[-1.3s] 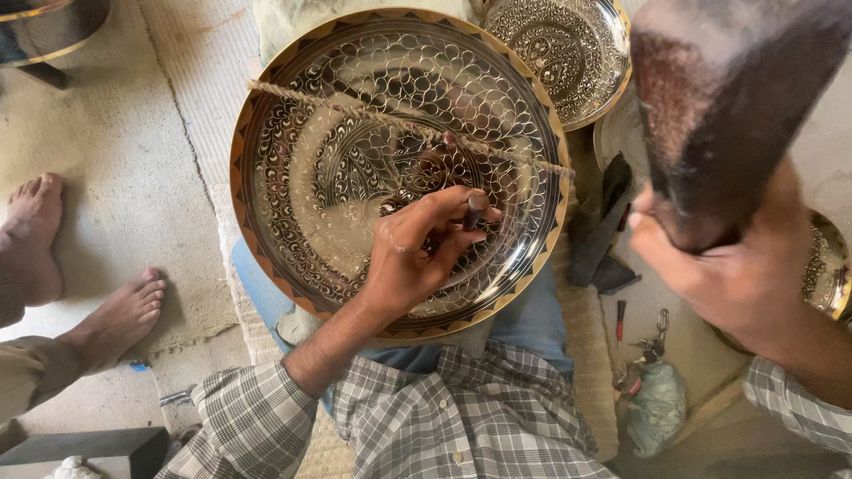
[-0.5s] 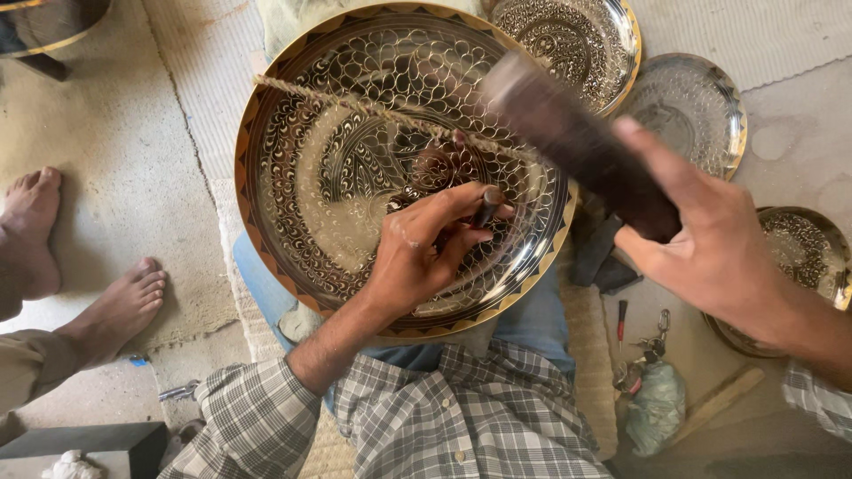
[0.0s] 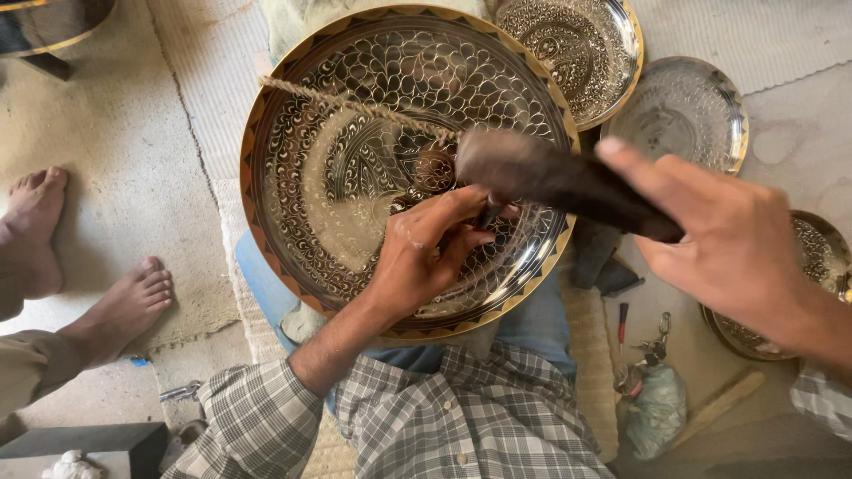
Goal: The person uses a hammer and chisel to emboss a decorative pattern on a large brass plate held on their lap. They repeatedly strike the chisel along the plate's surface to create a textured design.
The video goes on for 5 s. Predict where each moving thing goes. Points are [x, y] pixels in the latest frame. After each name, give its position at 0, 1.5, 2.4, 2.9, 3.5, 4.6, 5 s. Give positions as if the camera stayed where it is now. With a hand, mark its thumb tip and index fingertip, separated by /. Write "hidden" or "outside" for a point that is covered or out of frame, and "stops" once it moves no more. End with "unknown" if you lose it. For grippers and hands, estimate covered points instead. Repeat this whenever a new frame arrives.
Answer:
dark wooden mallet stick: [566, 184] [592, 150] [555, 186] [560, 204] [571, 195] [562, 143] [533, 179]
small steel chisel: [489, 213] [483, 213] [482, 221] [479, 220] stops
left hand: [473, 226]/[491, 189] [472, 233]/[481, 198] [468, 234]/[483, 201] [464, 235]/[487, 211] [468, 226]/[486, 194] [471, 240]/[472, 204] [471, 241]/[474, 207]
right hand: [632, 220]/[608, 149] [650, 186]/[678, 120] [618, 219]/[600, 157] [627, 218]/[624, 145] [647, 215]/[611, 151] [616, 206]/[602, 154] [599, 224]/[582, 142]

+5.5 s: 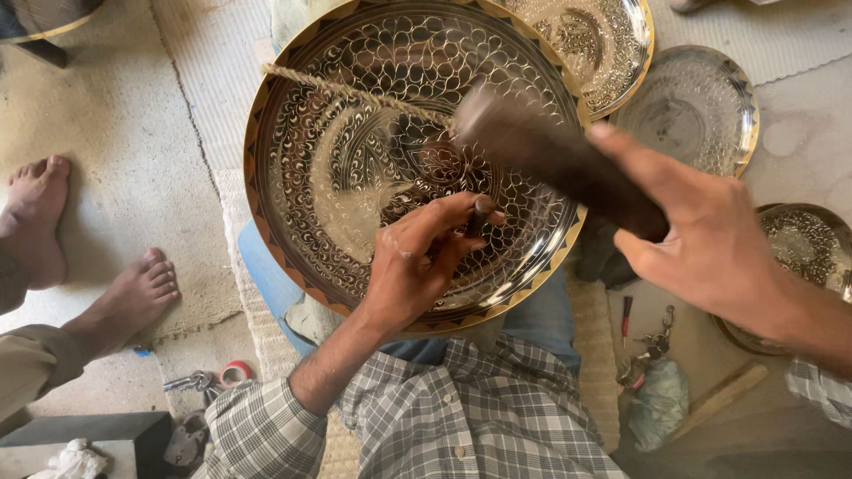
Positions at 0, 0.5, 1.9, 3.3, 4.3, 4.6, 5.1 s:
dark wooden mallet stick: [559, 160] [548, 198] [752, 109] [565, 185] [561, 174] [536, 188] [528, 204]
small steel chisel: [479, 216] [474, 227] [476, 223] [479, 223] [472, 222] [470, 215] [433, 242]
left hand: [464, 237]/[477, 206] [472, 239]/[481, 217] [466, 245]/[481, 209] [474, 247]/[486, 209] [464, 236]/[480, 206] [465, 235]/[475, 199] [445, 259]/[432, 223]
right hand: [622, 213]/[591, 141] [631, 212]/[597, 154] [652, 200]/[724, 122] [603, 236]/[598, 157] [618, 220]/[626, 139] [607, 225]/[574, 160] [629, 212]/[558, 174]

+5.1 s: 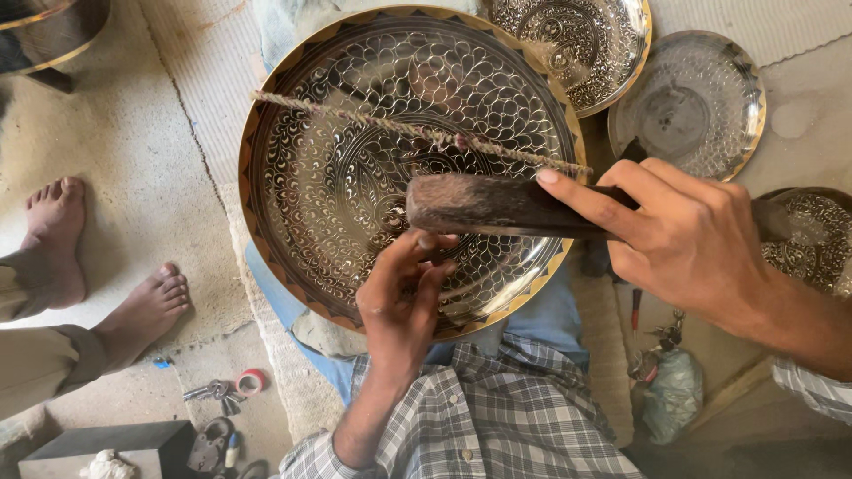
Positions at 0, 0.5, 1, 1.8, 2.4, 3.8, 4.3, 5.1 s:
dark wooden mallet stick: [519, 206] [501, 207] [493, 188] [507, 179] [512, 175] [646, 217] [664, 305] [599, 292]
small steel chisel: [426, 249] [427, 245] [428, 242] [435, 241] [436, 243] [403, 225] [517, 265] [517, 280]
left hand: [439, 264]/[424, 230] [444, 266]/[429, 241] [438, 266]/[429, 233] [443, 266]/[434, 229] [446, 266]/[436, 232] [421, 253]/[406, 209] [500, 275]/[531, 251] [496, 280]/[537, 270]
right hand: [624, 209]/[546, 176] [598, 190]/[553, 164] [575, 210]/[519, 163] [590, 214]/[538, 159] [601, 213]/[532, 162] [578, 263]/[614, 237] [587, 348]/[621, 312] [615, 333]/[648, 302]

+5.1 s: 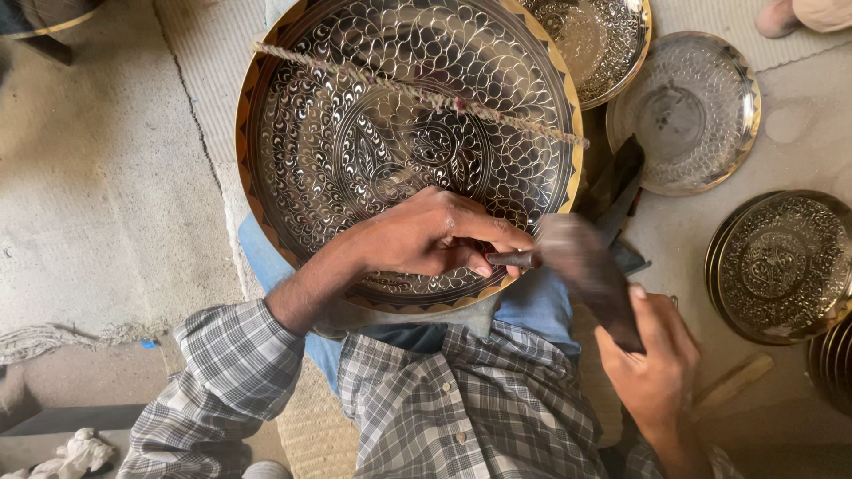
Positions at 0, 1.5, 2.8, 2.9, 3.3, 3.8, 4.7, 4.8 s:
dark wooden mallet stick: [592, 279] [600, 280] [658, 268] [710, 267] [686, 240] [612, 249] [631, 251] [615, 258]
small steel chisel: [511, 259] [514, 264] [522, 244] [522, 244] [523, 245] [525, 246] stops
left hand: [490, 260]/[531, 249] [464, 255]/[523, 249] [502, 256]/[539, 230] [501, 260]/[537, 234] [503, 257]/[538, 230] [500, 253]/[534, 231] [505, 261]/[546, 236] [498, 259]/[543, 234]
right hand: [606, 323]/[640, 288] [625, 316]/[647, 269] [615, 306]/[656, 268] [616, 307]/[646, 266] [620, 299]/[661, 238] [623, 295]/[648, 233] [621, 292]/[664, 238] [624, 297]/[651, 258]

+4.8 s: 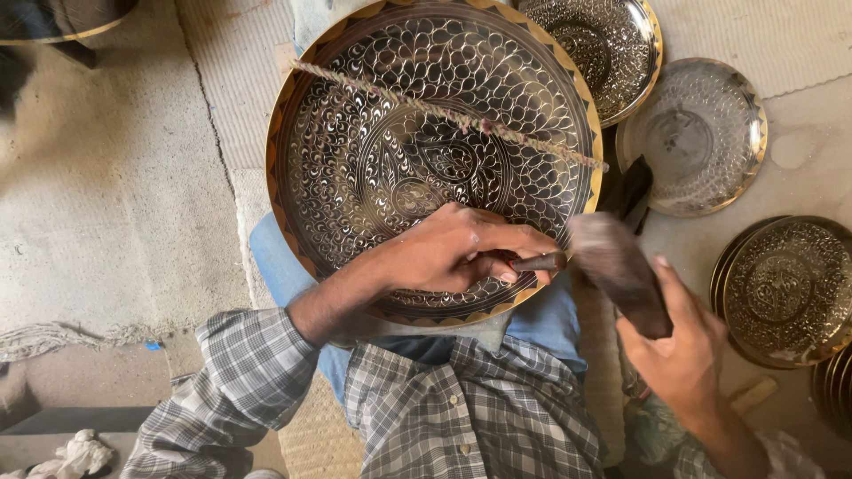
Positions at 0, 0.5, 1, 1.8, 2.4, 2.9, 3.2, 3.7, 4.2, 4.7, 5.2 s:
dark wooden mallet stick: [622, 273] [663, 336] [613, 336] [663, 311] [658, 300] [621, 307] [588, 310] [660, 339] [652, 305] [712, 276] [629, 245]
small steel chisel: [535, 263] [517, 295] [520, 305] [521, 289] [524, 290] [526, 292] [520, 295] [520, 261] [519, 281] [520, 267] [520, 266]
left hand: [507, 270]/[553, 247] [485, 287]/[539, 289] [473, 291]/[533, 297] [483, 279]/[536, 279] [483, 276]/[539, 279] [486, 286]/[539, 283] [488, 291]/[537, 289] [505, 281]/[537, 248] [483, 280]/[537, 269] [505, 287]/[531, 249] [502, 279]/[532, 248]
right hand: [630, 311]/[658, 273] [589, 345]/[617, 341] [599, 338]/[629, 332] [600, 335]/[630, 307] [608, 334]/[641, 295] [612, 333]/[642, 302] [611, 335]/[640, 307] [569, 327]/[592, 316] [598, 332]/[652, 300] [608, 322]/[660, 289] [607, 303]/[648, 240]

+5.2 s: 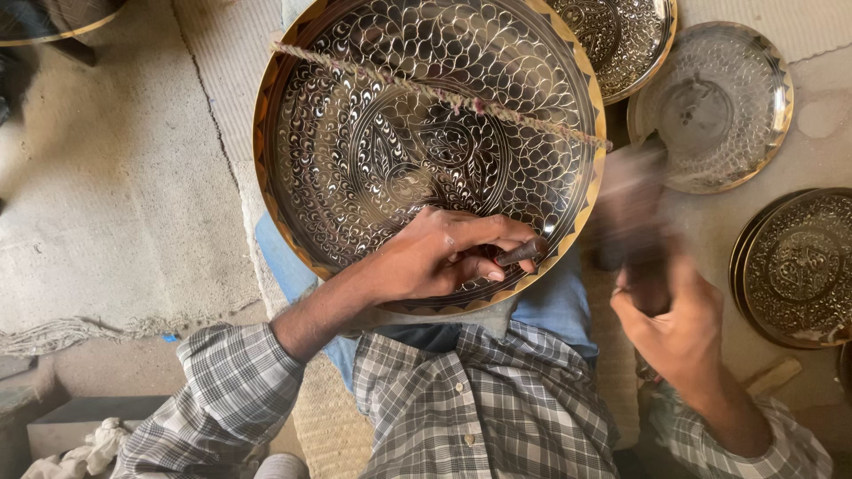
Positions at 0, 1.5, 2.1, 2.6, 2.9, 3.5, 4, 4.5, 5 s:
dark wooden mallet stick: [636, 229] [590, 257] [709, 265] [574, 233] [633, 205] [618, 184] [590, 210] [605, 206] [686, 240]
small steel chisel: [519, 253] [521, 260] [509, 241] [511, 242] [508, 229] [510, 232] [511, 234] [513, 235] [443, 219]
left hand: [501, 266]/[532, 234] [504, 272]/[539, 241] [497, 264]/[514, 220] [496, 265]/[522, 235] [495, 255]/[517, 211] [500, 258]/[513, 211] [498, 255]/[515, 213] [498, 257]/[516, 213] [456, 233]/[444, 195]
right hand: [613, 289]/[657, 223] [613, 300]/[637, 247] [624, 292]/[740, 255] [619, 278]/[613, 217] [623, 266]/[647, 200] [622, 260]/[651, 163] [626, 266]/[635, 178] [627, 269]/[639, 179] [595, 266]/[654, 240]

